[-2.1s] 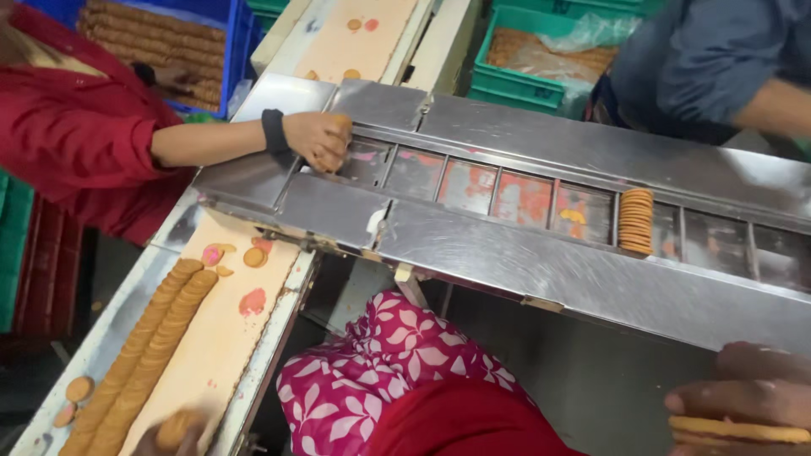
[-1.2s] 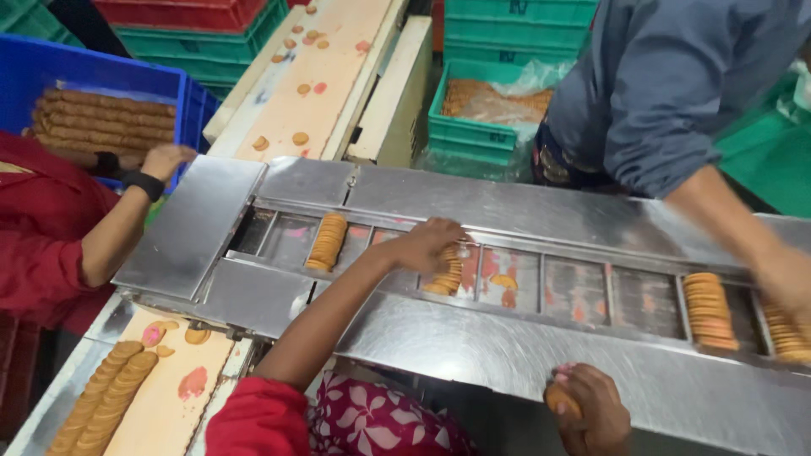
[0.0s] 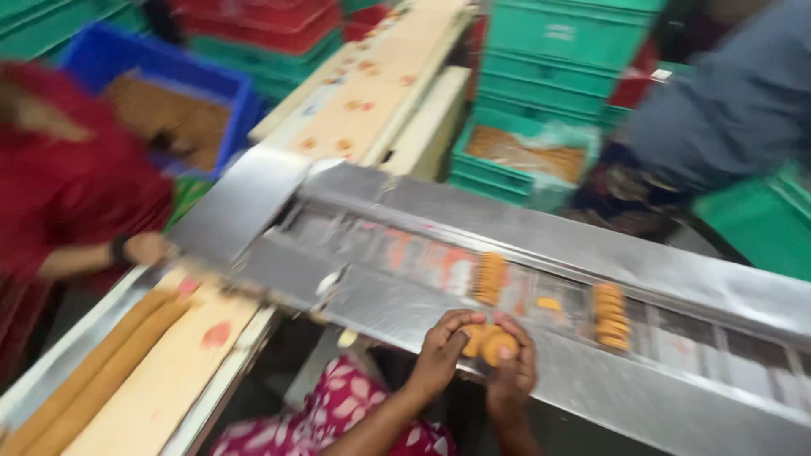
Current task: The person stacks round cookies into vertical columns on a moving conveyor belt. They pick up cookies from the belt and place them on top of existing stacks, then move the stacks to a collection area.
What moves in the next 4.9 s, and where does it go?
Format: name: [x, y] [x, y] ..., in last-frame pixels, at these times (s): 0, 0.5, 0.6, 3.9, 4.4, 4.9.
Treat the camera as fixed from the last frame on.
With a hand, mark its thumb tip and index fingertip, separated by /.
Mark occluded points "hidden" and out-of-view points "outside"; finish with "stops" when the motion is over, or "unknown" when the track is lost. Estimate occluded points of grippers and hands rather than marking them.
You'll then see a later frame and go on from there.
stack of round cookies: [492, 345] [330, 408] [325, 407] [477, 305] [540, 351] [542, 336]
stack of round cookies: hidden hidden hidden outside [451, 245] [454, 246]
left hand: [466, 333]/[481, 319] [304, 389]/[307, 365] [302, 386]/[305, 363] outside/[125, 443] [441, 282]/[456, 269] [448, 234]/[460, 227]
right hand: [505, 348]/[503, 326] [321, 429]/[317, 382] [315, 433]/[311, 386] [454, 328]/[452, 305] [517, 363]/[516, 343] [515, 351]/[518, 332]

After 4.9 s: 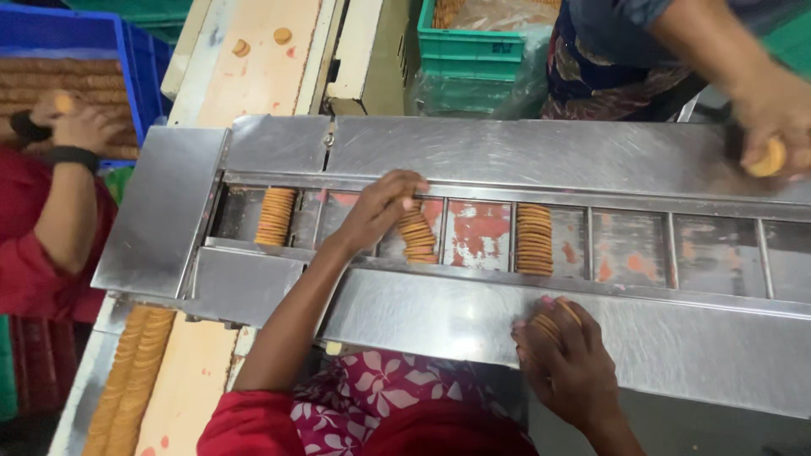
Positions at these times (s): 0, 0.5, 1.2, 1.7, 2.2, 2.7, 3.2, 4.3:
stack of round cookies: [554, 323] [401, 344] [285, 443] [327, 394] [361, 377] [403, 363] [404, 375] [397, 381]
small stack of round cookies: hidden hidden hidden hidden [245, 437] [375, 344] [368, 374] [365, 381]
left hand: [408, 206]/[423, 190] [286, 359]/[310, 346] outside outside [255, 417]/[245, 408] [366, 342]/[368, 329] [237, 200]/[271, 192] [351, 380]/[367, 358]
right hand: [522, 346]/[521, 326] [398, 370]/[390, 323] [287, 454]/[268, 433] [327, 408]/[311, 378] [375, 385]/[350, 363] [414, 373]/[393, 346] [421, 381]/[391, 361] [408, 377]/[379, 366]

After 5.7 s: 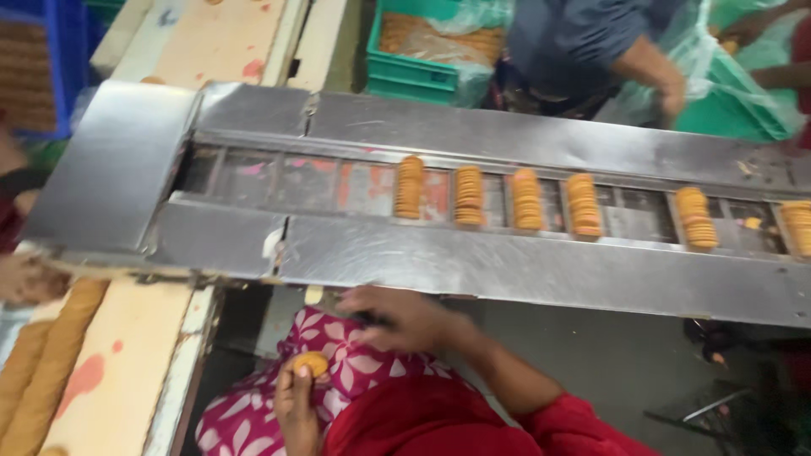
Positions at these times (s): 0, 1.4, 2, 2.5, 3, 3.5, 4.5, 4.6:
stack of round cookies: hidden outside outside outside outside [105, 359] [416, 185] [416, 185]
stack of round cookies: hidden outside outside outside outside outside [347, 178] [353, 178]
left hand: [298, 370]/[305, 358] outside outside outside outside outside [342, 176]/[317, 163] [334, 214]/[312, 193]
right hand: [371, 343]/[356, 314] outside outside outside outside [153, 364]/[116, 332] [401, 141]/[379, 105] [400, 127]/[381, 92]

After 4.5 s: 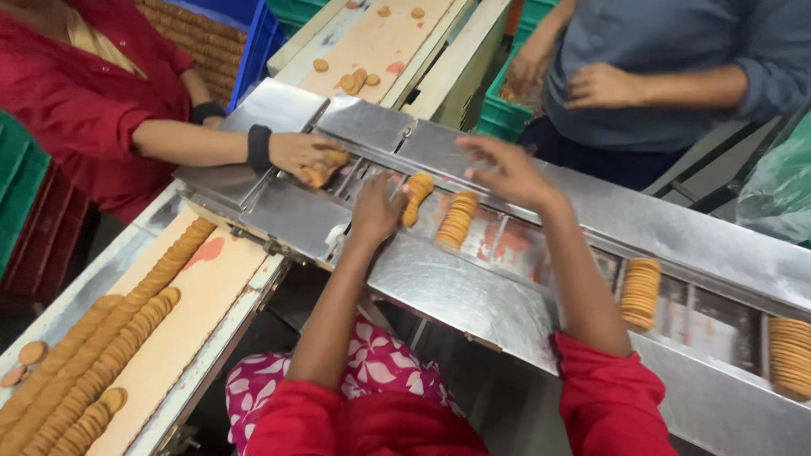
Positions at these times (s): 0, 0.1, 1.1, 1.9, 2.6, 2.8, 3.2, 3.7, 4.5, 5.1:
stack of round cookies: hidden hidden [83, 415] [92, 420] [123, 384] [125, 386] [183, 268] [453, 182] [498, 250] hidden
stack of round cookies: hidden hidden outside outside outside outside [40, 414] [315, 202] [442, 223] hidden
left hand: [407, 194]/[391, 176] [389, 223]/[378, 200] outside outside [104, 439]/[63, 428] [103, 446]/[68, 434] [76, 405]/[38, 399] [334, 212]/[314, 184] [394, 288]/[383, 253] [185, 404]/[173, 393]
right hand: [467, 179]/[458, 143] [469, 167]/[463, 133] [138, 404]/[113, 375] [111, 425]/[67, 416] [124, 423]/[86, 406] [130, 420]/[100, 403] [189, 294]/[167, 261] [435, 213]/[426, 181] [490, 191]/[479, 172] [173, 322]/[161, 324]

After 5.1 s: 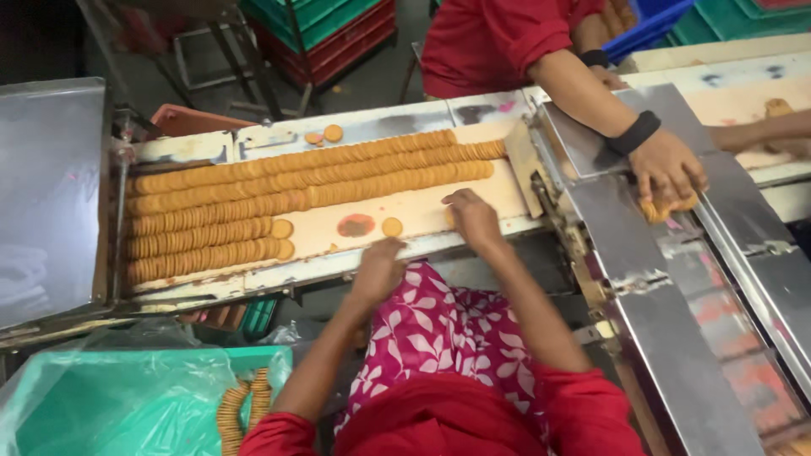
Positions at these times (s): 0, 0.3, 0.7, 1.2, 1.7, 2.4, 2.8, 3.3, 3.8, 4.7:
stack of round cookies: [466, 171] [466, 171] [444, 182] [456, 171] [467, 173] outside outside outside outside hidden
stack of round cookies: [412, 180] [412, 180] [386, 195] [415, 183] [422, 188] [652, 223] [729, 257] [776, 327] outside hidden
small stack of round cookies: hidden hidden hidden hidden hidden hidden hidden outside outside [441, 240]
left hand: [407, 266]/[406, 252] [394, 236]/[383, 205] [368, 220]/[366, 185] [417, 204]/[412, 175] [436, 200]/[430, 174] [652, 244]/[663, 210] [710, 270]/[723, 230] [734, 343]/[772, 291] [782, 376]/[783, 300] [424, 239]/[421, 239]
right hand: [454, 209]/[446, 202] [431, 209]/[429, 191] [461, 191]/[465, 164] [447, 198]/[443, 170] [442, 199]/[444, 174] [709, 281]/[722, 243] [767, 328]/[752, 287] outside outside [446, 237]/[443, 224]

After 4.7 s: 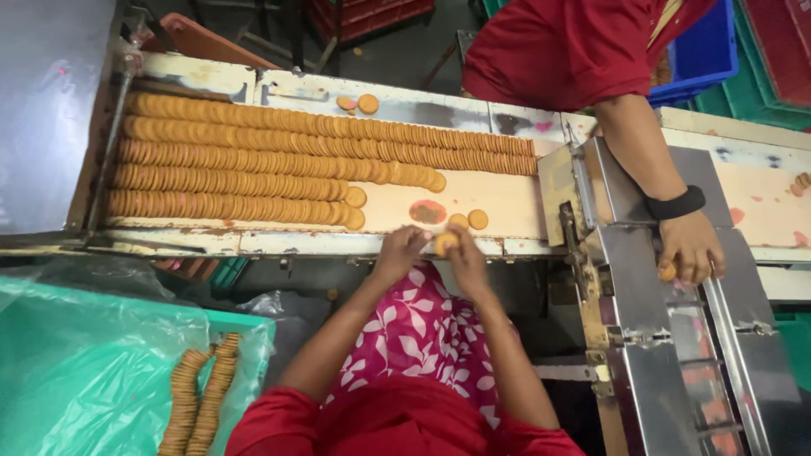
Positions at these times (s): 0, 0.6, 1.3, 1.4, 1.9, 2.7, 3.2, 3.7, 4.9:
small stack of round cookies: [446, 243] [484, 225] hidden hidden hidden hidden hidden hidden hidden
stack of round cookies: hidden hidden [457, 169] [456, 168] [448, 174] [795, 306] [783, 440] [783, 440] hidden
left hand: [430, 237]/[426, 235] [469, 230]/[475, 210] [463, 196]/[451, 163] [461, 191]/[452, 165] [387, 180]/[394, 158] [457, 186]/[450, 181] [457, 217]/[456, 205] [436, 243]/[444, 236] [365, 235]/[368, 201]
right hand: [453, 242]/[453, 227] [487, 226]/[491, 207] [477, 197]/[482, 178] [470, 196]/[477, 176] [429, 198]/[439, 167] [722, 309]/[755, 281] [807, 421]/outside [466, 265]/[465, 242] [399, 232]/[409, 199]

